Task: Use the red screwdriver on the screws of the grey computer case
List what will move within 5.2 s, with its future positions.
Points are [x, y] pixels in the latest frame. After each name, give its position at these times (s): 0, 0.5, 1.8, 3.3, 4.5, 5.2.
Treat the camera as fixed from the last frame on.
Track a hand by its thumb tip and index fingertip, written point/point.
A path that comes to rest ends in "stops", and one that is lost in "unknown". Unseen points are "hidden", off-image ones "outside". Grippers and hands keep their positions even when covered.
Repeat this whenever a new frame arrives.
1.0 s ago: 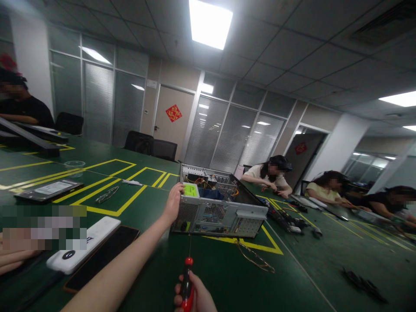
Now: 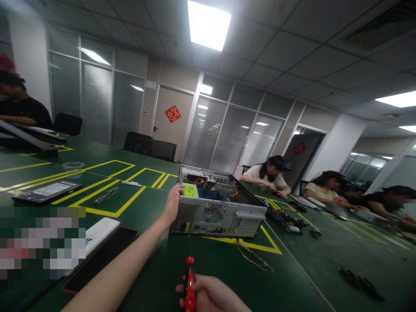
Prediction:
red and black screwdriver: [190, 270] [196, 269] [190, 272] [200, 269] [189, 269] [198, 269]
right hand: [187, 287]/[184, 281] [187, 274]/[192, 282] [195, 294]/[185, 277] [195, 264]/[193, 275] [195, 303]/[184, 264] [190, 277]/[193, 280]

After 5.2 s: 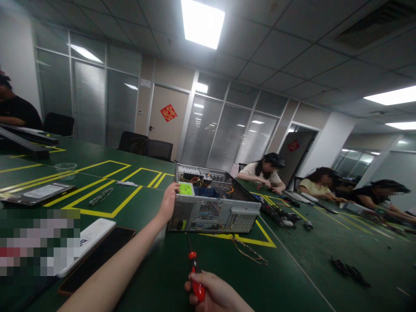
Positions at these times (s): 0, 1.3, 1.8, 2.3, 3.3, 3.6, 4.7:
right hand: [187, 273]/[190, 276] [195, 262]/[193, 272] [196, 263]/[194, 274] [201, 261]/[190, 268] [196, 261]/[195, 271] stops

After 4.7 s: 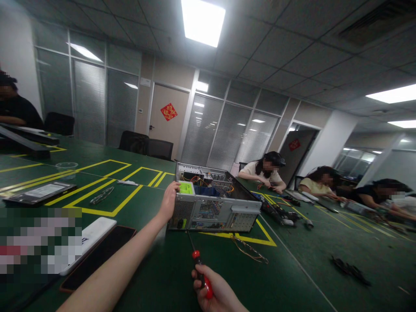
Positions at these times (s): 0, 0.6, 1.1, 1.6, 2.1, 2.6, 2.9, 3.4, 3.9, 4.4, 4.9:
red and black screwdriver: [199, 263] [199, 263] [198, 263] [198, 263] [199, 263] [197, 264] [183, 266] [183, 263] [177, 266] [176, 262] [172, 265]
right hand: [196, 263]/[196, 269] [200, 260]/[197, 271] [201, 262]/[191, 265] [200, 260]/[191, 265] [200, 259]/[193, 267] [197, 262]/[192, 270] [179, 261]/[180, 267] [179, 256]/[180, 264] [176, 272]/[174, 266] [166, 264]/[169, 277] [178, 280]/[163, 270]

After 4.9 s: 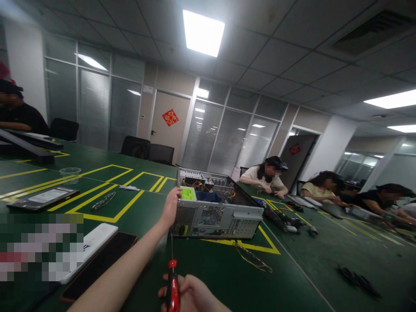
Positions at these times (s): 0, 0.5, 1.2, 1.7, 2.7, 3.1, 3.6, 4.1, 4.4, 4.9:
red and black screwdriver: [173, 274] [178, 271] [167, 273] [170, 276] [196, 251] stops
right hand: [179, 290]/[164, 280] [175, 273]/[170, 289] [171, 307]/[160, 288] [170, 293]/[163, 284] [186, 269]/[187, 260] [185, 273]/[185, 263] [187, 271]/[185, 262] [187, 272]/[185, 262] [185, 273]/[184, 263] [194, 282]/[184, 259]

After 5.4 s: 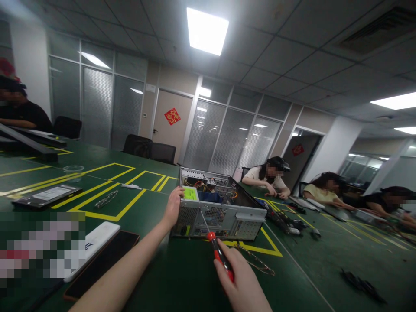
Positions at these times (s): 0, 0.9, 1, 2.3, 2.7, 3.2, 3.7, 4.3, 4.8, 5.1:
right hand: [217, 259]/[213, 239] [220, 256]/[220, 238] [221, 255]/[223, 237] [217, 255]/[216, 245] [223, 269]/[217, 262] [221, 261]/[216, 254] [221, 260]/[215, 251] [220, 260]/[213, 253] [226, 249]/[223, 246] [221, 253]/[222, 242]

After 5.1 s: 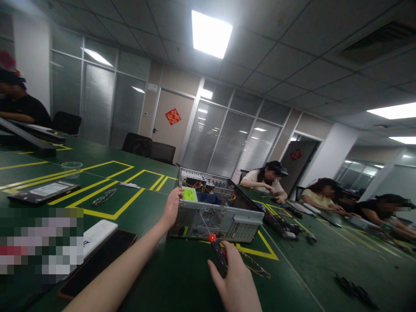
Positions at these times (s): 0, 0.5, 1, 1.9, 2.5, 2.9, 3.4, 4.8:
red and black screwdriver: [216, 245] [217, 244] [204, 251] [205, 251] [220, 238] [220, 238] [221, 237] [216, 242]
right hand: [218, 254]/[219, 244] [222, 251]/[217, 240] [219, 252]/[215, 242] [215, 259]/[211, 247] [225, 254]/[224, 245] [225, 256]/[223, 245] [227, 252]/[225, 242] [220, 258]/[218, 245]

